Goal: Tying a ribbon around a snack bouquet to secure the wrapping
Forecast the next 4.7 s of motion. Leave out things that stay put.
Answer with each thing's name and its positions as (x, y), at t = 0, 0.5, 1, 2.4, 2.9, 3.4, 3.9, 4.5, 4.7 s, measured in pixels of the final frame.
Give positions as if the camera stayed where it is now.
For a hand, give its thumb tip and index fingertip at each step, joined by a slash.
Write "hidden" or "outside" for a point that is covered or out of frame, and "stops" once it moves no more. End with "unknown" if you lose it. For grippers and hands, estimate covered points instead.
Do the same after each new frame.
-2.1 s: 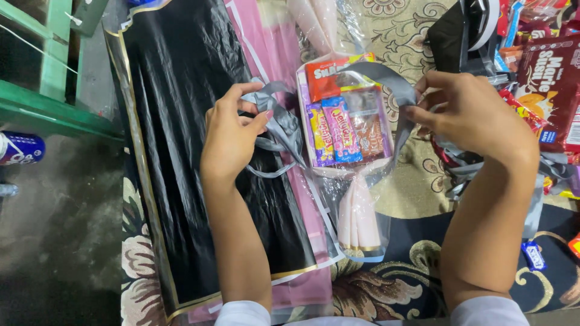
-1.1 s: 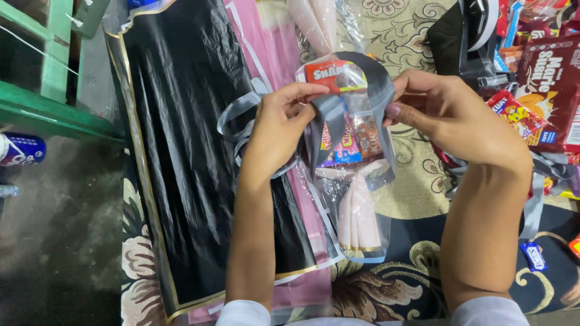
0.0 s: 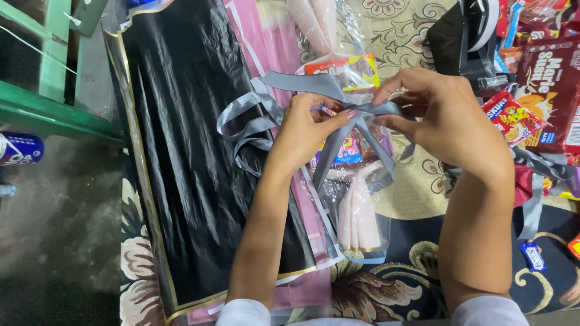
grey satin ribbon: (359, 112) (356, 111) (352, 108) (357, 122) (357, 126) (350, 122) (350, 121) (349, 126) (344, 131)
left hand: (356, 113)/(346, 113) (353, 117)/(352, 102) (347, 110)/(350, 103) (316, 104)/(307, 112) (334, 131)/(335, 131) (319, 131)/(324, 123) (325, 134)/(321, 127) (306, 146)/(315, 133) (298, 134)/(300, 132)
right hand: (378, 121)/(377, 106) (363, 108)/(357, 102) (356, 166)/(367, 135) (405, 107)/(403, 129) (394, 109)/(391, 129) (391, 121)/(392, 130) (390, 124)/(390, 129) (390, 124)/(392, 132) (407, 124)/(409, 128)

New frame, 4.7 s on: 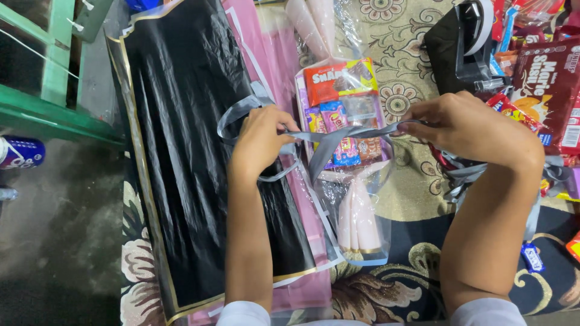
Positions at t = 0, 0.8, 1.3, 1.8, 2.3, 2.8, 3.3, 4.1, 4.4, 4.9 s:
grey satin ribbon: (343, 135) (347, 175) (347, 175) (347, 175) (347, 175) (347, 175) (343, 178) (353, 180) (354, 180) (358, 183)
left hand: (298, 139)/(300, 137) (299, 135)/(299, 110) (298, 137)/(303, 126) (273, 128)/(260, 113) (258, 112)/(243, 103) (286, 115)/(262, 88) (322, 184)/(324, 181) (319, 186)/(316, 183) (307, 183)/(300, 184) (307, 189)/(329, 184)
right hand: (404, 128)/(406, 132) (380, 127)/(381, 113) (373, 132)/(374, 115) (377, 134)/(375, 116) (378, 133)/(378, 117) (382, 137)/(382, 116) (371, 188)/(367, 181) (390, 187)/(395, 183) (414, 161)/(420, 166) (417, 180)/(391, 177)

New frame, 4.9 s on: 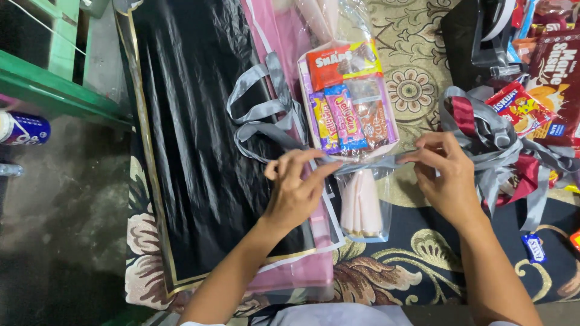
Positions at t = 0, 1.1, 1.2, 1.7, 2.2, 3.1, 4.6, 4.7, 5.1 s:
grey satin ribbon: (365, 165) (357, 162) (356, 164) (355, 159) (355, 159) (355, 159) (355, 159) (355, 159) (349, 172)
left hand: (314, 169)/(337, 164) (281, 174)/(278, 178) (276, 178)/(275, 182) (321, 180)/(316, 183) (348, 206)/(346, 177) (358, 211)/(366, 187) (335, 187)/(337, 186) (343, 191)/(340, 188) (346, 198)/(342, 200)
right hand: (425, 165)/(400, 161) (447, 155)/(439, 155) (451, 155)/(445, 156) (400, 176)/(398, 178) (376, 171)/(370, 180) (367, 186)/(378, 184) (356, 195)/(364, 190) (361, 191)/(365, 191) (395, 188)/(380, 186)

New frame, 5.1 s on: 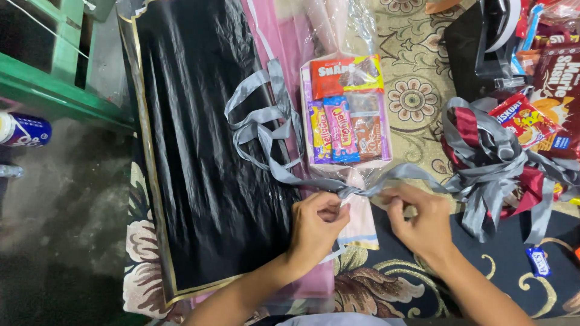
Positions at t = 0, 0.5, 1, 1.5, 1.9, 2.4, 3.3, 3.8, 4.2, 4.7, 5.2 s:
cellophane-wrapped snack bouquet: (346, 113) (352, 120) (356, 126) stops
grey satin ribbon: (353, 190) (364, 188) (367, 189) (363, 188) (361, 195) (354, 194) (352, 195) (351, 192) (346, 194) (351, 189) (355, 192)
left hand: (348, 208)/(343, 210) (358, 219)/(342, 208) (358, 205)/(351, 181) (335, 190)/(336, 195) (321, 199)/(324, 196) (304, 199)/(302, 197) (318, 189)/(319, 189) (325, 196)/(332, 192) (331, 190)/(343, 198) (333, 188)/(342, 182) (332, 188)/(339, 182)
right hand: (397, 199)/(382, 196) (382, 192)/(384, 191) (383, 185)/(386, 187) (378, 190)/(377, 193) (393, 191)/(391, 190) (418, 191)/(416, 193) (393, 194)/(396, 191) (366, 207)/(361, 199) (370, 207)/(363, 201) (403, 201)/(392, 203) (437, 174)/(435, 192)

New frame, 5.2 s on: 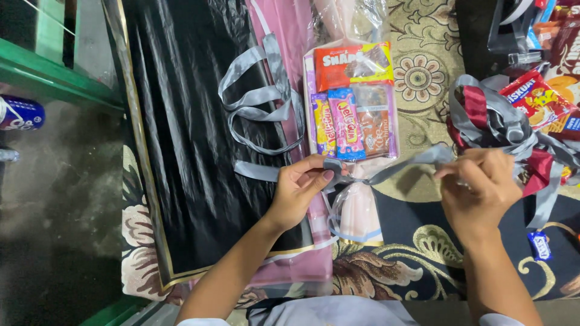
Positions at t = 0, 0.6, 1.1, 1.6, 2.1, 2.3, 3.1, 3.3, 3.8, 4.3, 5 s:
grey satin ribbon: (357, 180) (357, 181) (358, 181) (358, 181) (360, 182) (361, 179) (370, 188) (370, 192) (368, 196) (369, 195) (364, 194)
left hand: (332, 174)/(339, 167) (330, 173)/(339, 167) (332, 174)/(340, 169) (332, 174)/(340, 170) (332, 174)/(340, 170) (342, 180)/(347, 174) (358, 191)/(363, 189) (363, 200)/(353, 177) (362, 202)/(357, 193) (359, 195)/(359, 202) (352, 192)/(347, 192)
right hand: (443, 158)/(440, 177) (478, 141)/(473, 150) (404, 179)/(403, 182) (383, 208)/(387, 203) (415, 213)/(418, 219) (400, 191)/(393, 197) (378, 190)/(366, 181) (374, 193)/(375, 189) (362, 209)/(365, 191) (376, 187)/(381, 181) (362, 208)/(371, 197)

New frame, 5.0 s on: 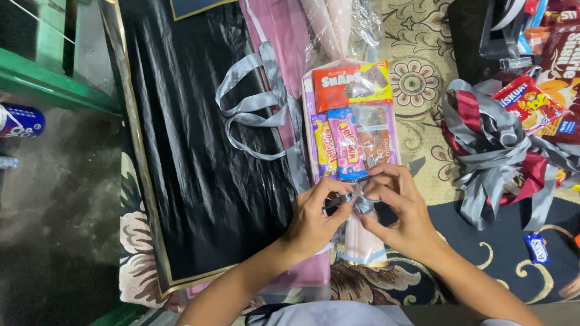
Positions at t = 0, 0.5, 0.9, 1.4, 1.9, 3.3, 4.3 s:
cellophane-wrapped snack bouquet: (351, 124) (351, 124) (351, 124) (351, 124) (351, 124) (363, 117) (326, 54)
left hand: (347, 196)/(343, 196) (349, 191)/(338, 192) (327, 189)/(322, 189) (297, 173)/(300, 179) (296, 174)/(259, 136) (334, 108)/(316, 85) (317, 77)/(307, 82)
right hand: (358, 212)/(367, 201) (382, 189)/(388, 190) (403, 190)/(404, 189) (414, 181)/(412, 181) (409, 177)/(406, 172) (390, 84)/(403, 52) (359, 92)/(343, 98)

